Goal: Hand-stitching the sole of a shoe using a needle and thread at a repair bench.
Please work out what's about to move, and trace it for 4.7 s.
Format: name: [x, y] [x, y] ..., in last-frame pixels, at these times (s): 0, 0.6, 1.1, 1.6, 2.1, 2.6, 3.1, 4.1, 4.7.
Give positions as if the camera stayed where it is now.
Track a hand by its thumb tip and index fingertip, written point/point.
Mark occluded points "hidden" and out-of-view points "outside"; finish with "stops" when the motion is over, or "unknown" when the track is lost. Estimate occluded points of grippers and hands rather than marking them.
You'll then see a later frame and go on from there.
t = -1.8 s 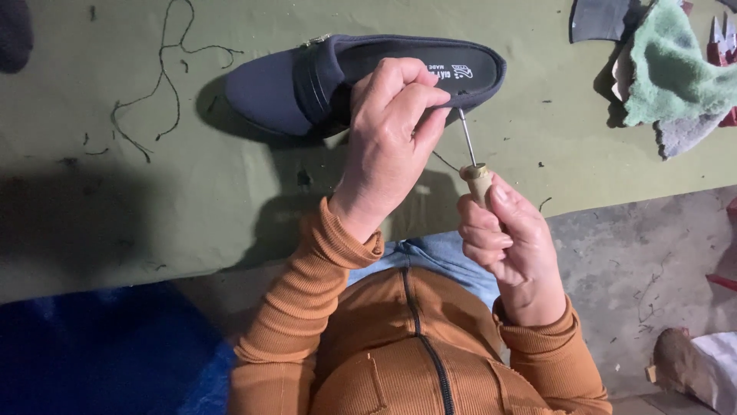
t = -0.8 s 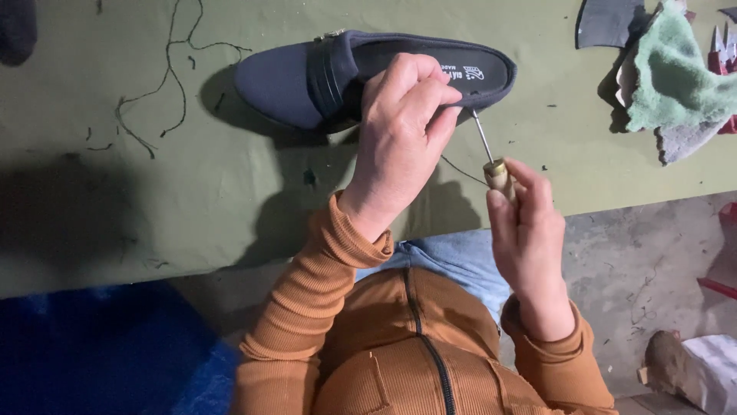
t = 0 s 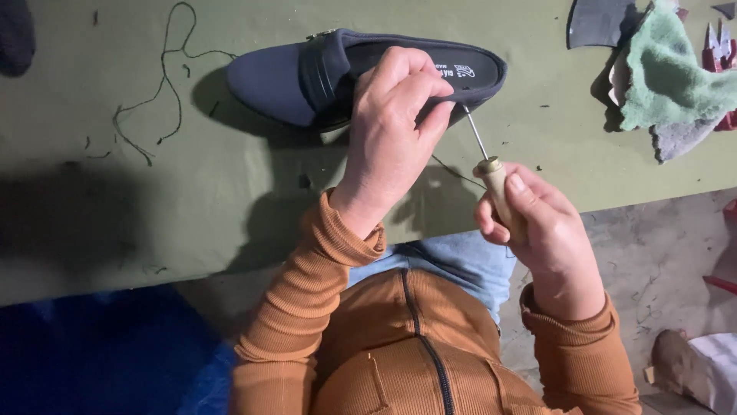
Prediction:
navy slip-on shoe: [362, 78] [365, 70] [364, 72] [369, 79] [372, 74] [375, 67] [364, 69] [367, 77] [367, 81]
wooden-handled stitching awl: [493, 175] [492, 169] [516, 180] [546, 128] [549, 70] [547, 40] [545, 41] [552, 44] [552, 44]
black stitching thread: [456, 173] [457, 171] [463, 175] [478, 181] stops
left hand: [442, 96]/[442, 94] [443, 75]/[452, 73] [441, 78]/[457, 65] [482, 100]/[469, 75] [461, 89]/[472, 82] [456, 72]/[474, 67] [425, 86]/[436, 64] [421, 84]/[434, 79] [447, 110]/[438, 120]
right hand: [511, 178]/[477, 176] [487, 182]/[502, 157] [523, 184]/[510, 170] [547, 151]/[556, 119] [565, 107]/[562, 58] [565, 64]/[562, 31] [563, 56]/[566, 29] [485, 132]/[525, 66] [459, 118]/[495, 54]

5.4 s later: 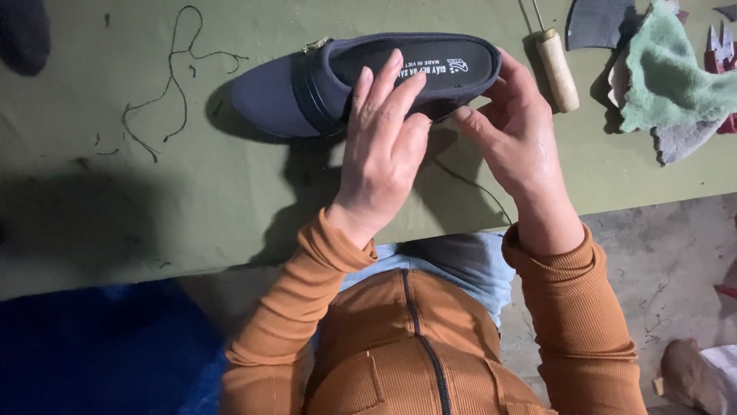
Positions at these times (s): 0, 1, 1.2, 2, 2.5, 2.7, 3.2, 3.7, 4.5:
navy slip-on shoe: [362, 85] [361, 80] [366, 79] [373, 74] [372, 72] [371, 70] [365, 74] [359, 65] [357, 63]
wooden-handled stitching awl: [549, 46] [549, 46] [549, 46] [549, 46] [549, 46] [553, 49] [550, 56] [506, 144] [487, 136]
left hand: [415, 117]/[425, 102] [421, 86]/[423, 101] [428, 89]/[424, 102] [442, 78]/[455, 62] [440, 72]/[453, 58] [441, 70]/[453, 56] [440, 68]/[448, 56] [435, 53]/[449, 45] [431, 52]/[448, 44]
right hand: [457, 107]/[481, 51] [447, 105]/[499, 32] [451, 92]/[502, 31] [457, 84]/[504, 30] [507, 95]/[557, 47] [551, 87]/[584, 70] [553, 77]/[569, 48] [502, 161]/[507, 125] [487, 152]/[486, 116]

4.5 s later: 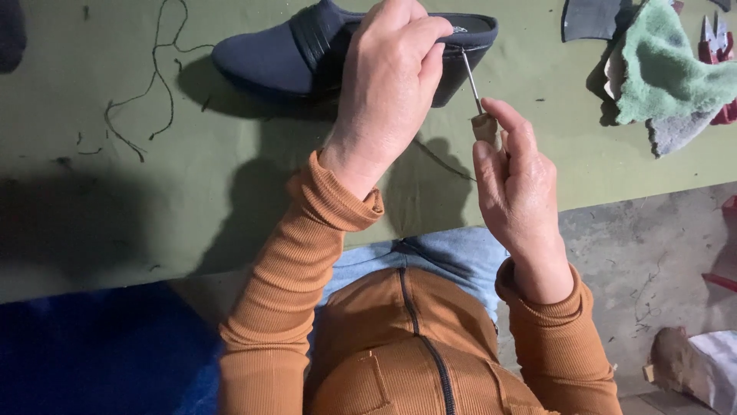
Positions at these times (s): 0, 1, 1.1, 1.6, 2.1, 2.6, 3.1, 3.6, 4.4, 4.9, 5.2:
navy slip-on shoe: [351, 53] [355, 60] [352, 60] [354, 64] [355, 66] [353, 77] [354, 72] [356, 71] [358, 63] stops
wooden-handled stitching awl: [485, 128] [476, 132] [475, 133] [472, 139] [467, 138] [455, 129] [458, 164] [473, 173] [488, 163] [483, 141] [483, 147]
left hand: [428, 40]/[445, 32] [436, 53]/[450, 63] [433, 55]/[448, 68] [433, 62]/[449, 75] [430, 63]/[451, 79] [434, 94]/[440, 103] [436, 86]/[442, 95] [436, 83]/[451, 63] [455, 47]/[460, 49] [444, 48]/[448, 54] [429, 47]/[436, 66]
right hand: [486, 144]/[485, 106] [477, 150]/[487, 110] [475, 148]/[488, 109] [473, 150]/[471, 114] [463, 155]/[476, 117] [453, 144]/[467, 105] [472, 175]/[447, 140] [475, 187]/[466, 154] [494, 176]/[489, 139] [487, 150]/[484, 113] [488, 155]/[483, 122]

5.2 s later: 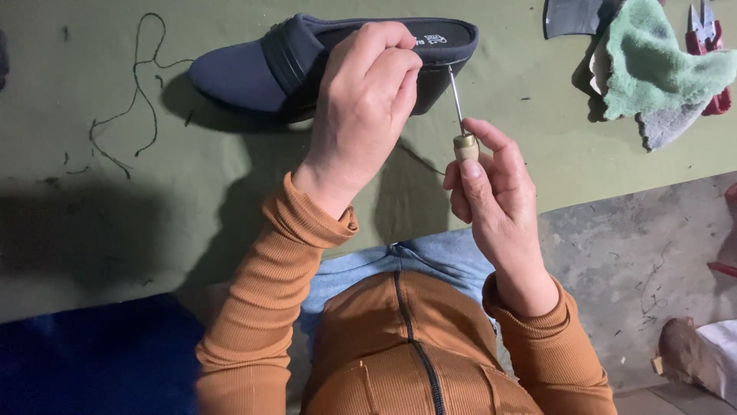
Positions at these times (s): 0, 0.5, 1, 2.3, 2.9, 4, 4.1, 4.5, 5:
wooden-handled stitching awl: [466, 150] [448, 148] [448, 144] [441, 144] [445, 140] [444, 140] [442, 140] [436, 146] [445, 139]
left hand: [401, 53]/[410, 72] [389, 66]/[402, 69] [391, 63]/[408, 45] [405, 54]/[415, 40] [404, 58]/[409, 47] [391, 60]/[402, 55] [389, 60]/[402, 61] [381, 61]/[394, 84] [386, 62]/[402, 81]
right hand: [470, 159]/[464, 124] [451, 158]/[447, 123] [450, 154]/[449, 121] [443, 153]/[441, 118] [447, 151]/[446, 119] [446, 155]/[446, 121] [442, 153]/[446, 118] [438, 154]/[437, 121] [446, 150]/[446, 121]

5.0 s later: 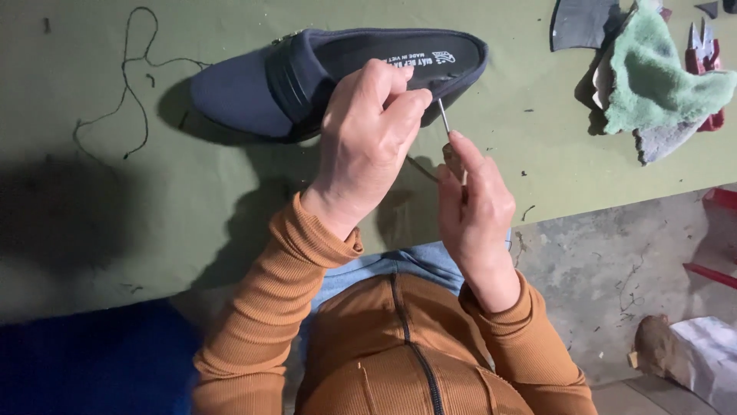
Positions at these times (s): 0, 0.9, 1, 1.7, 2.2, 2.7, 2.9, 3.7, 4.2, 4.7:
wooden-handled stitching awl: [454, 157] [447, 151] [447, 147] [443, 151] [442, 153] [443, 154] [440, 151] [451, 140] [455, 133] [452, 139]
left hand: [402, 81]/[418, 102] [406, 76]/[420, 93] [404, 75]/[421, 93] [412, 84]/[419, 106] [413, 86]/[421, 105] [408, 88]/[420, 105] [400, 90]/[421, 104] [416, 75]/[420, 64] [424, 80]/[419, 86] [416, 78]/[416, 96]
right hand: [454, 167]/[456, 139] [451, 162]/[444, 127] [445, 160]/[448, 126] [437, 162]/[447, 132] [437, 165]/[445, 132] [455, 163]/[436, 127] [433, 164]/[443, 127] [464, 144]/[441, 119] [468, 138]/[446, 113] [465, 144]/[441, 116]

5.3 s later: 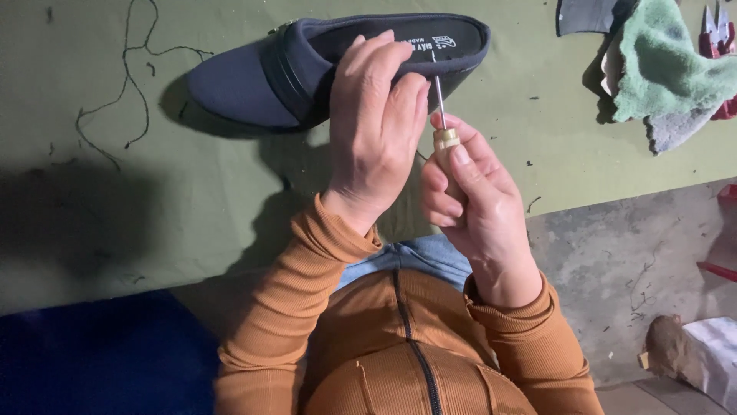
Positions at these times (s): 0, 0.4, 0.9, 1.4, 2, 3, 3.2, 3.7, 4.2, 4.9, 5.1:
wooden-handled stitching awl: [447, 143] [446, 153] [449, 156] [448, 154] [448, 150] [452, 157] [449, 158] [450, 169] [464, 166] [470, 166] [486, 154]
black stitching thread: [421, 157] [421, 157] [424, 159] [426, 162] [421, 164] [422, 161] [420, 160] [423, 162] [427, 169] [430, 170] [442, 176]
left hand: [417, 83]/[417, 85] [413, 96]/[422, 103] [432, 98]/[428, 110] [405, 113]/[418, 93] [400, 119]/[402, 126] [409, 92]/[409, 93] [413, 88]/[412, 76] [410, 78]/[415, 76] [409, 79]/[412, 72] [402, 78]/[406, 74] [401, 74]/[407, 74]
right hand: [456, 150]/[436, 121] [454, 161]/[438, 129] [454, 164]/[440, 135] [454, 160]/[436, 131] [442, 164]/[449, 128] [470, 160]/[441, 138] [456, 162]/[438, 136] [447, 182]/[452, 147] [468, 179]/[465, 146] [468, 181]/[478, 146] [480, 149]/[492, 136]

